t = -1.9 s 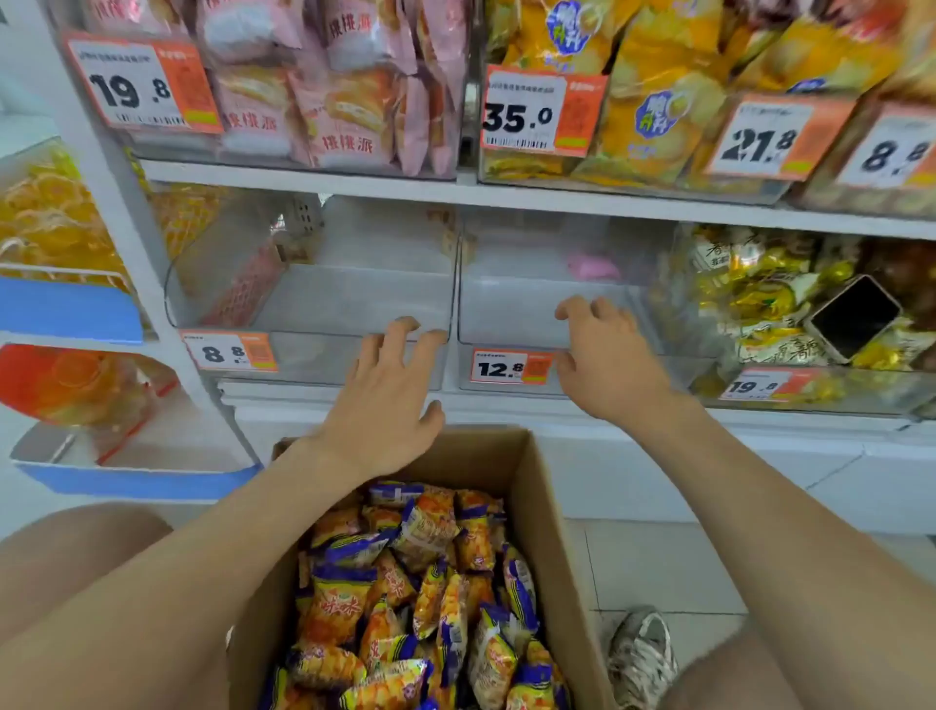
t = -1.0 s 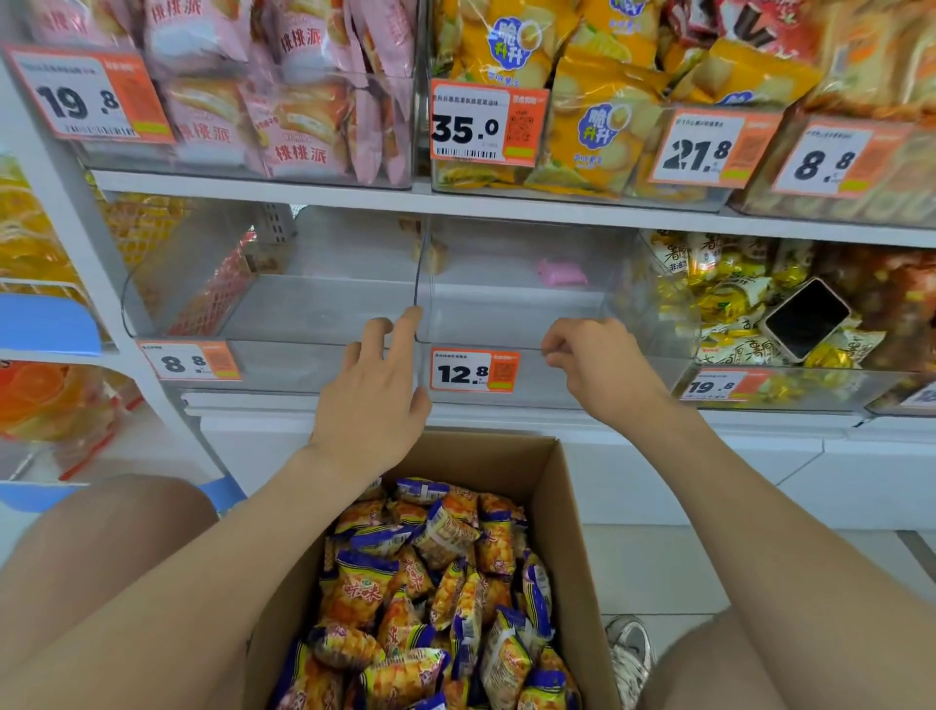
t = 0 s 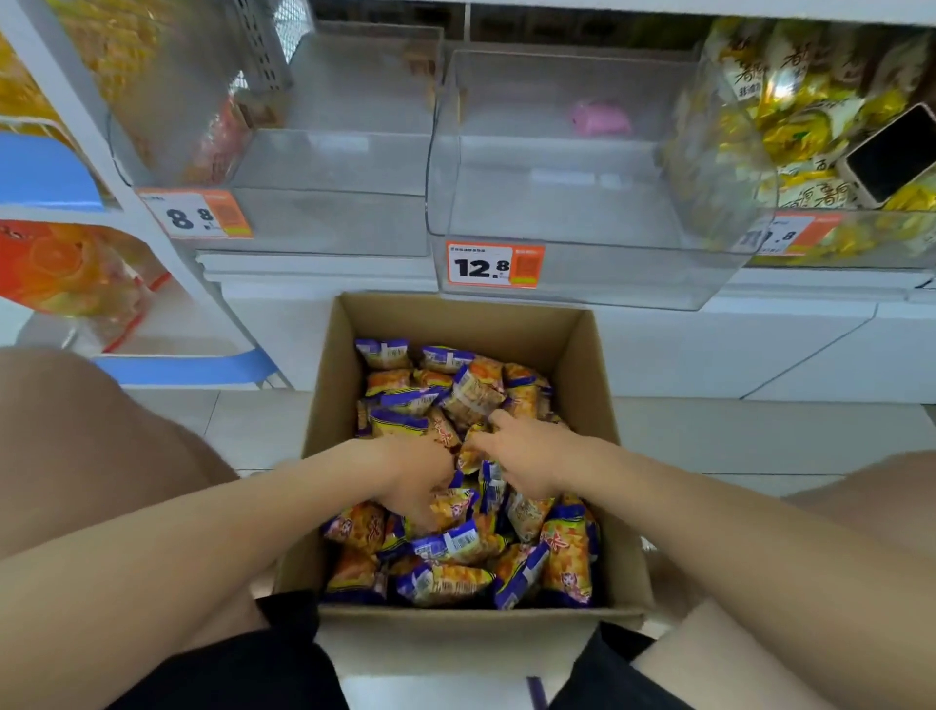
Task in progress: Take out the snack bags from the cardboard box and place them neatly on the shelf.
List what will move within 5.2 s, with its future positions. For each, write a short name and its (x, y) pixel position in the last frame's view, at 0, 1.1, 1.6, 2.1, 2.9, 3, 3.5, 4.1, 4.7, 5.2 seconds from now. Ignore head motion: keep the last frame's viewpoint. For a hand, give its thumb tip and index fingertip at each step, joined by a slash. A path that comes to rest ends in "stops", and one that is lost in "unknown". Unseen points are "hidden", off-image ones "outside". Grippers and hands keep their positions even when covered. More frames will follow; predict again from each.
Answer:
orange and blue snack bag: (443, 509) (431, 310) (457, 283) (456, 247) (492, 138) (512, 124) (473, 114) (471, 110) (475, 98) (475, 98)
orange and blue snack bag: (480, 461) (483, 316) (541, 267) (519, 248) (519, 150) (532, 135) (479, 146) (472, 142) (474, 130) (474, 130)
left hand: (437, 527)/(427, 495) (443, 341)/(459, 310) (447, 301)/(458, 252) (469, 287)/(460, 213) (458, 148)/(444, 98) (436, 130)/(448, 105) (467, 192)/(451, 152) (440, 179)/(421, 173) (435, 148)/(424, 136) (444, 428)/(462, 376)
right hand: (517, 466)/(476, 439) (459, 366)/(503, 289) (533, 226)/(535, 231) (532, 239)/(559, 208) (508, 162)/(527, 127) (516, 129)/(538, 126) (464, 155)/(471, 150) (463, 149)/(473, 150) (497, 157)/(497, 152) (546, 397)/(547, 404)

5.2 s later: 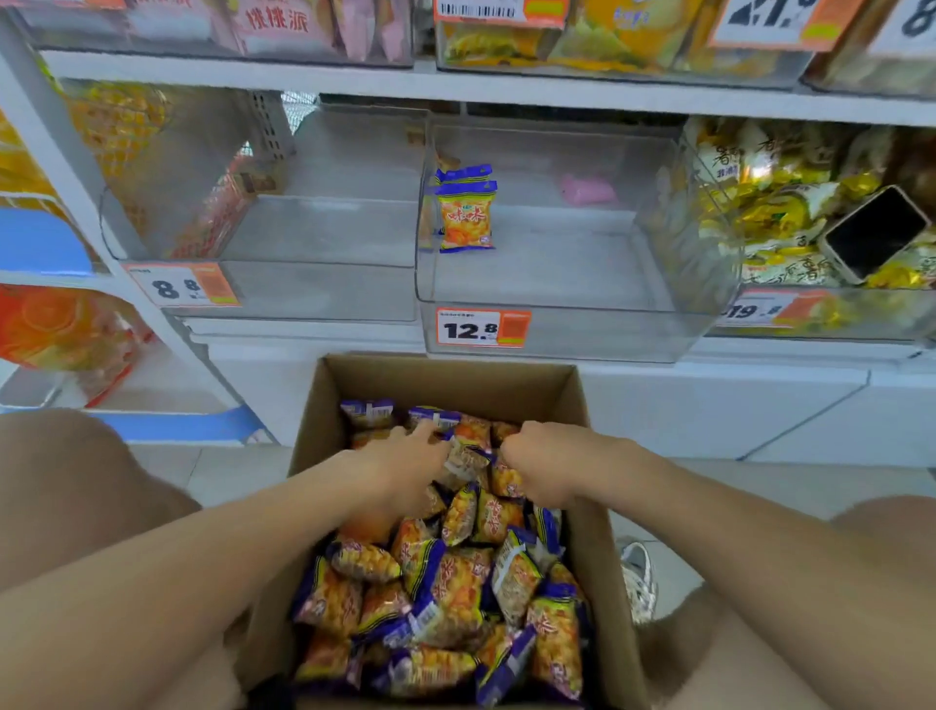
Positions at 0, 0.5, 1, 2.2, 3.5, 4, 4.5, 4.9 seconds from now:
orange and blue snack bag: hidden (404, 464) (417, 411) (409, 257) (455, 213) (456, 215) (463, 208) (464, 205)
orange and blue snack bag: (462, 463) (456, 461) (459, 392) (504, 236) (471, 223) (468, 237) (465, 243) (464, 246)
left hand: (427, 501)/(448, 442) (402, 476)/(403, 465) (413, 413)/(433, 388) (411, 271)/(383, 257) (467, 218)/(443, 183) (428, 257)/(415, 228) (435, 251)/(420, 216) (439, 245)/(421, 207)
right hand: (532, 471)/(533, 479) (491, 494)/(476, 498) (489, 364)/(492, 375) (530, 221)/(500, 230) (472, 232)/(466, 202) (456, 239)/(475, 210) (467, 251)/(446, 236) (476, 254)/(495, 234)

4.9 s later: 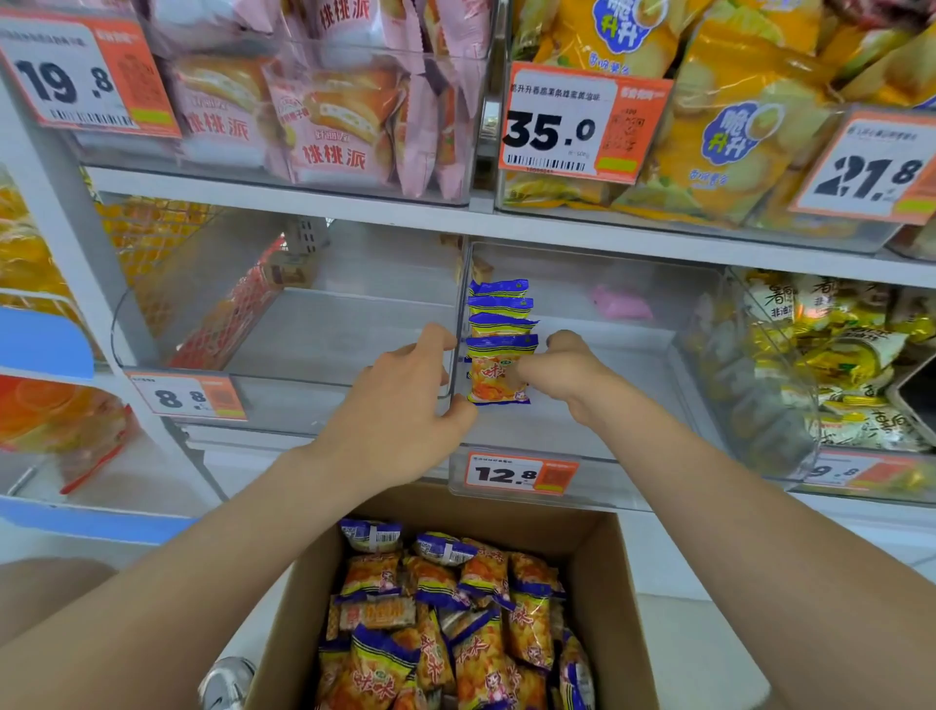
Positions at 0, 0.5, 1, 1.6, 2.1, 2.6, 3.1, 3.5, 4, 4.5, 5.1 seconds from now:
orange and blue snack bag: hidden outside outside (580, 602) (590, 472) (580, 374) (500, 389) (497, 365) stops
orange and blue snack bag: hidden outside outside (475, 656) (494, 543) (467, 427) (460, 361) (491, 360) (521, 409) (496, 409) (491, 386)
left hand: (480, 385)/(463, 339) (472, 621)/(470, 609) outside (460, 651)/(477, 585) (523, 553)/(511, 469) (486, 460)/(469, 377) (483, 393)/(429, 351) (525, 389)/(455, 352) (469, 396)/(445, 364) (471, 403)/(455, 372) (494, 687)/(483, 690)
right hand: (512, 380)/(534, 360) (538, 659)/(512, 673) outside (587, 596)/(571, 531) (559, 448)/(576, 423) (573, 368)/(597, 339) (493, 384)/(521, 345) (534, 304)/(516, 344) (526, 428)/(535, 398) (498, 416)/(521, 374) outside

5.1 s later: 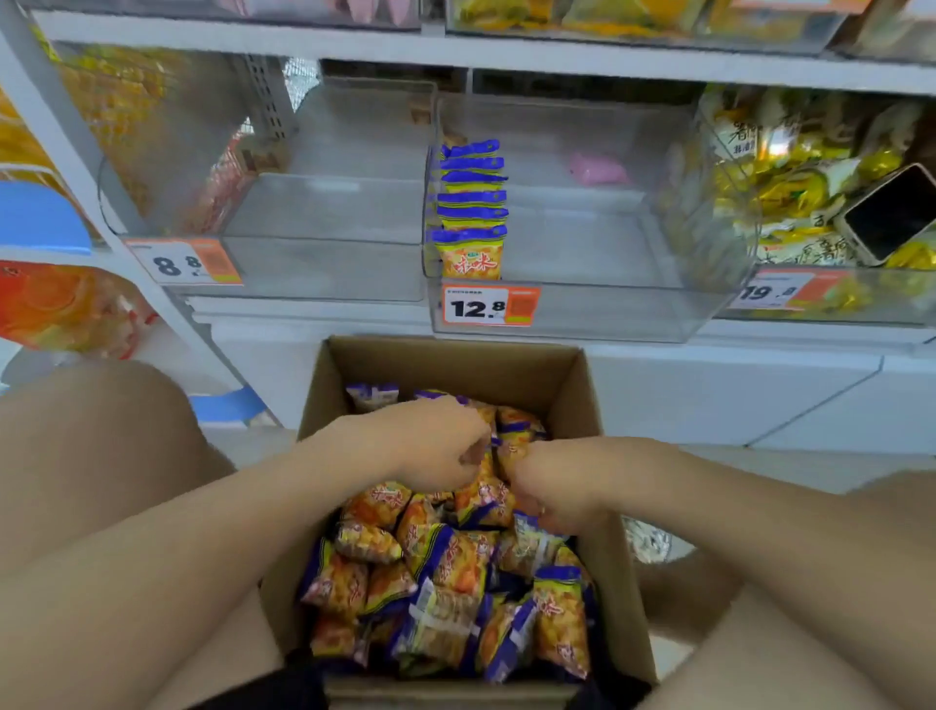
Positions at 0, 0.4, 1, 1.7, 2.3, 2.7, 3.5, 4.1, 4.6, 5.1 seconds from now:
orange and blue snack bag: (560, 621) (564, 622) (529, 434) (515, 217) (479, 256) stops
orange and blue snack bag: hidden (462, 494) (460, 427) (422, 289) (441, 275) (535, 199) (556, 225) (526, 186) (533, 187) (531, 173)
left hand: (475, 466)/(467, 470) (419, 510)/(468, 517) (492, 411)/(483, 403) (406, 253)/(412, 265) (422, 235)/(428, 230) (426, 228)/(432, 196) (450, 232)/(449, 193) (461, 214)/(453, 195) (463, 229)/(459, 204) (466, 406)/(476, 390)
right hand: (549, 511)/(565, 510) (543, 597)/(564, 561) (530, 408)/(515, 401) (526, 220)/(523, 191) (469, 165)/(468, 189) (544, 187)/(556, 152) (566, 195)/(567, 180) (532, 169)/(554, 135) (539, 182)/(541, 154) (527, 374)/(514, 386)

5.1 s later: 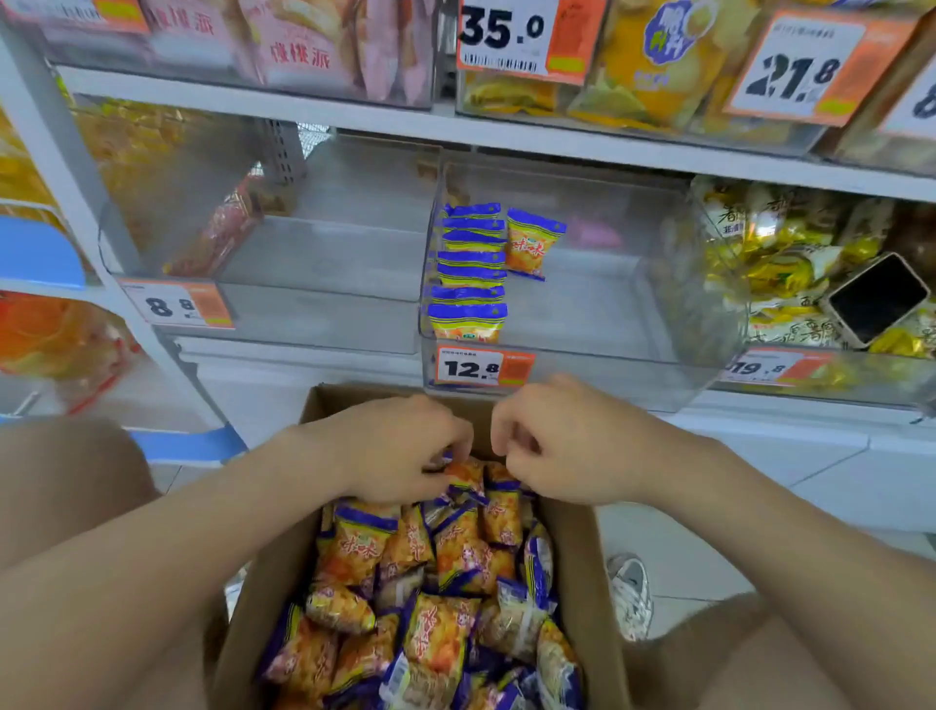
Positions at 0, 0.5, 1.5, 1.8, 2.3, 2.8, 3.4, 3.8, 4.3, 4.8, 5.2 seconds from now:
orange and blue snack bag: (461, 545) (455, 549) (535, 371) (558, 294) (559, 255) (534, 261) (532, 242) stops
orange and blue snack bag: (358, 545) (349, 549) (459, 383) (467, 311) (491, 247) (486, 249) (567, 229) (531, 277) (529, 263) stops
left hand: (454, 471)/(466, 453) (365, 523)/(392, 515) (458, 324)/(462, 323) (494, 325)/(475, 262) (509, 259)/(500, 225) (497, 259)/(500, 223) (494, 254)/(504, 233) (478, 306)/(468, 302) (483, 289)/(482, 285) (406, 557)/(407, 551) (361, 587)/(360, 572)
right hand: (518, 444)/(505, 456) (458, 544)/(454, 491) (529, 341)/(536, 324) (554, 279)/(556, 251) (550, 263)/(561, 247) (532, 256)/(569, 233) (563, 251)/(583, 226) (530, 292)/(549, 287) (540, 279)/(535, 280) (521, 536)/(541, 551) (478, 565)/(485, 577)

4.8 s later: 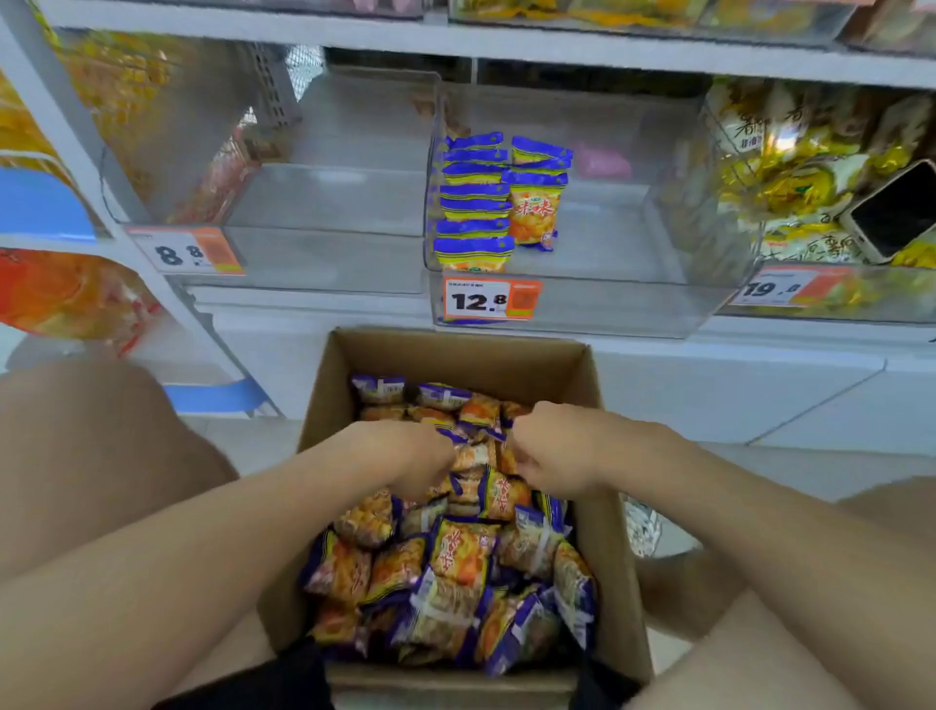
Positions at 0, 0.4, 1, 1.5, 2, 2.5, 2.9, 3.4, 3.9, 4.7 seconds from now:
orange and blue snack bag: hidden (470, 473) (494, 331) (551, 219) (565, 230) (537, 226) stops
orange and blue snack bag: hidden hidden hidden hidden hidden hidden hidden (497, 498) (482, 496) (472, 389)
orange and blue snack bag: (462, 555) (462, 555) (462, 555) (462, 555) (462, 555) (462, 555) (462, 555) (462, 555) (438, 535) (431, 404)
left hand: (426, 484)/(426, 480) (386, 513)/(384, 500) (464, 291)/(464, 329) (540, 236)/(525, 140) (530, 253)/(532, 231) (527, 253)/(515, 247) (521, 255)/(520, 234) (450, 477)/(452, 472) (430, 553)/(407, 544) (418, 384)/(444, 384)
right hand: (534, 460)/(553, 471) (494, 488)/(501, 497) (506, 320)/(507, 303) (547, 267)/(549, 196) (562, 237)/(576, 236) (532, 238)/(554, 224) (541, 246)/(578, 228) (515, 470)/(528, 481) (482, 540)/(478, 525) (486, 368)/(477, 383)

